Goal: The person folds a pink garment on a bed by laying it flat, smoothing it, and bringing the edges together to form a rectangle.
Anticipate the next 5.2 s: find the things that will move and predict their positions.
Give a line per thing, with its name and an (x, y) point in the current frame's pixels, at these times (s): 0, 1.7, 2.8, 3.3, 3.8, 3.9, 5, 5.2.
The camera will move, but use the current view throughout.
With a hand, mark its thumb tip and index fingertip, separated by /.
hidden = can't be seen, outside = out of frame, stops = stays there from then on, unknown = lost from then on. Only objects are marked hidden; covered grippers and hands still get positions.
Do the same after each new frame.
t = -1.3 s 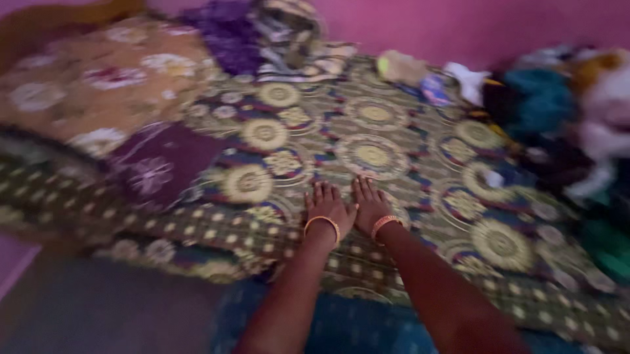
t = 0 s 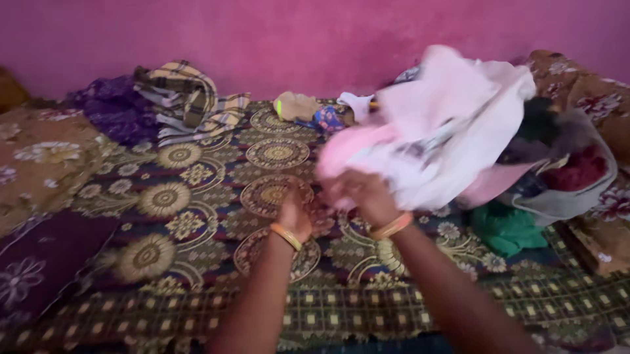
pink shirt with white floral panel: (379, 157) (228, 229) (224, 237) (224, 237) (220, 242) (220, 243) (210, 232) (236, 202)
sheer whitish-pink scarf: (468, 113) (426, 158) (369, 247) stops
left hand: (292, 183)/(310, 187) (96, 228)/(81, 225) (131, 206)/(112, 198) (210, 281)/(191, 260) (175, 262)/(179, 254) (174, 260)/(172, 258) (117, 284)/(117, 262) (93, 235)/(93, 215)
right hand: (347, 191)/(339, 189) (481, 104)/(487, 95) (310, 239)/(307, 210) (285, 263)/(269, 232) (328, 216)/(329, 210) (328, 210)/(328, 204) (341, 185)/(336, 183) (353, 144)/(345, 143)

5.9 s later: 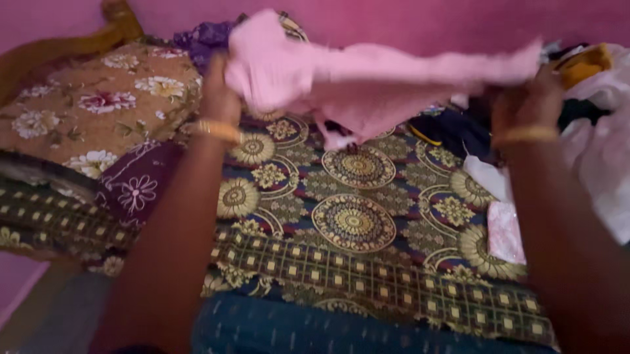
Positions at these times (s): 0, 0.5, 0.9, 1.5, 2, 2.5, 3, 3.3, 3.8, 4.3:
pink shirt with white floral panel: (359, 88) (343, 185) (341, 182) (346, 188) (343, 183) stops
left hand: (232, 73)/(240, 68) (271, 228)/(251, 213) (264, 235)/(255, 219) (268, 246)/(253, 222) (301, 228)/(297, 201) (306, 227)/(285, 196) (319, 226)/(300, 197) (309, 222)/(293, 194) (310, 227)/(294, 194) (318, 242)/(297, 207)
right hand: (534, 70)/(521, 58) (424, 221)/(431, 220) (418, 226)/(432, 204) (299, 264)/(299, 258) (287, 220)/(300, 197) (358, 214)/(377, 186) (336, 224)/(352, 193) (373, 217)/(390, 186) (417, 208)/(442, 186) (301, 232)/(313, 193)

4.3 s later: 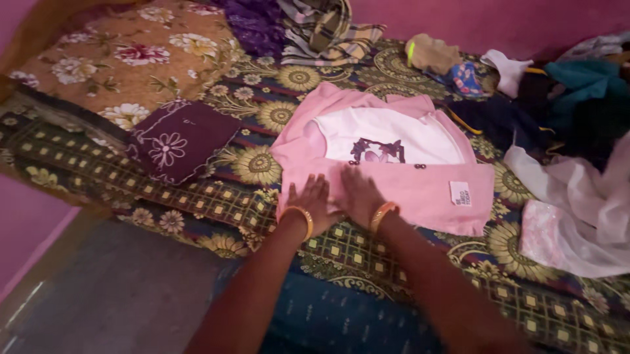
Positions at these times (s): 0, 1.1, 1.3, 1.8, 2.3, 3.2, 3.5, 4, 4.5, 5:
left hand: (343, 215)/(323, 177) (295, 160)/(278, 141) (293, 162)/(282, 157) (279, 141)/(275, 154) (285, 156)/(279, 146) (271, 155)/(278, 152) (287, 138)/(283, 125) (311, 158)/(296, 130) (300, 199)/(289, 158) (280, 204)/(270, 175)
right hand: (326, 203)/(341, 164) (338, 211)/(347, 169) (345, 183)/(356, 152) (304, 156)/(315, 132) (305, 162)/(303, 159) (305, 170)/(303, 160) (319, 157)/(325, 150) (395, 177)/(416, 146) (334, 220)/(333, 199) (362, 222)/(362, 210)

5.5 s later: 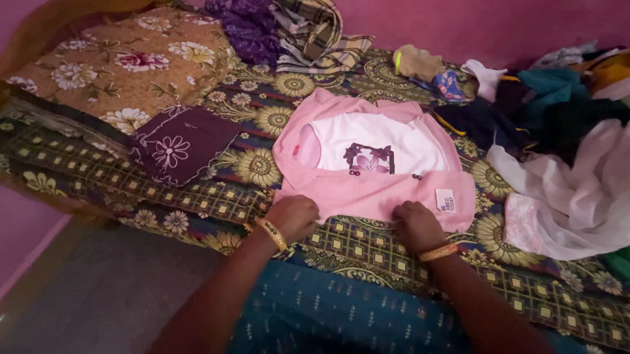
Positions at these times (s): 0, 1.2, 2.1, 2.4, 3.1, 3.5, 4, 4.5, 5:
left hand: (314, 224)/(313, 220) (315, 211)/(323, 202) (324, 224)/(328, 207) (314, 209)/(329, 199) (314, 188)/(308, 186) (325, 200)/(313, 171) (330, 200)/(309, 170) (327, 198)/(312, 170) (333, 207)/(316, 176)
right hand: (396, 226)/(396, 219) (429, 229)/(432, 208) (430, 236)/(442, 219) (431, 235)/(441, 219) (416, 202)/(422, 203) (315, 199)/(331, 173) (393, 204)/(415, 175) (415, 201)/(441, 175) (374, 213)/(392, 183)

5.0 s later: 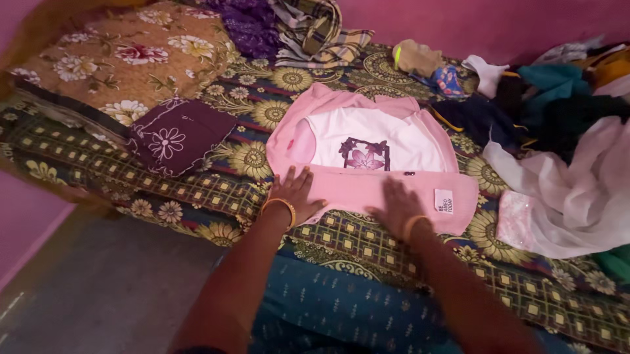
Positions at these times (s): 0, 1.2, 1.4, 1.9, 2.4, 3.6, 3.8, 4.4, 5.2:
left hand: (326, 202)/(310, 171) (340, 202)/(322, 170) (340, 201)/(322, 169) (334, 195)/(321, 170) (330, 195)/(322, 171) (347, 142)/(343, 126) (337, 128)/(325, 108) (323, 110)/(311, 99) (353, 124)/(344, 105)
right hand: (367, 209)/(386, 179) (370, 203)/(391, 172) (387, 206)/(407, 174) (346, 249)/(349, 210) (325, 198)/(340, 169) (373, 143)/(386, 126) (400, 128)/(415, 112) (442, 118)/(446, 120) (358, 132)/(368, 110)

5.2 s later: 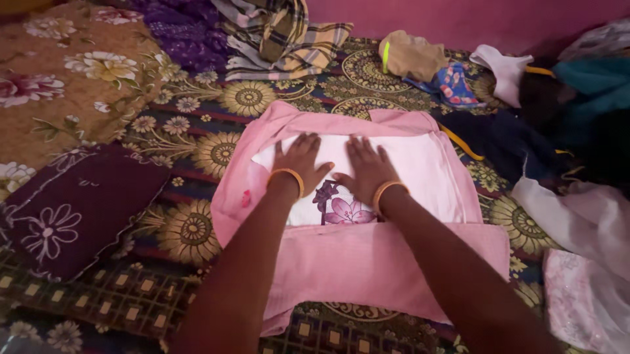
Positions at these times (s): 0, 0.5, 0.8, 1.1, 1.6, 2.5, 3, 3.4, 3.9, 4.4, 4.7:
left hand: (330, 164)/(317, 137) (284, 121)/(275, 111) (275, 130)/(272, 118) (269, 126)/(274, 123) (259, 181)/(254, 169) (255, 157)/(243, 150) (239, 154)/(234, 155) (218, 175)/(231, 156) (236, 152)/(235, 149) (247, 175)/(245, 154) (232, 172)/(241, 169)
right hand: (338, 174)/(349, 141) (411, 130)/(417, 116) (386, 117)/(381, 107) (324, 117)/(311, 96) (356, 155)/(361, 153) (413, 153)/(410, 139) (461, 190)/(476, 194) (400, 178)/(405, 173) (245, 178)/(250, 146) (272, 163)/(272, 148) (303, 188)/(327, 151)

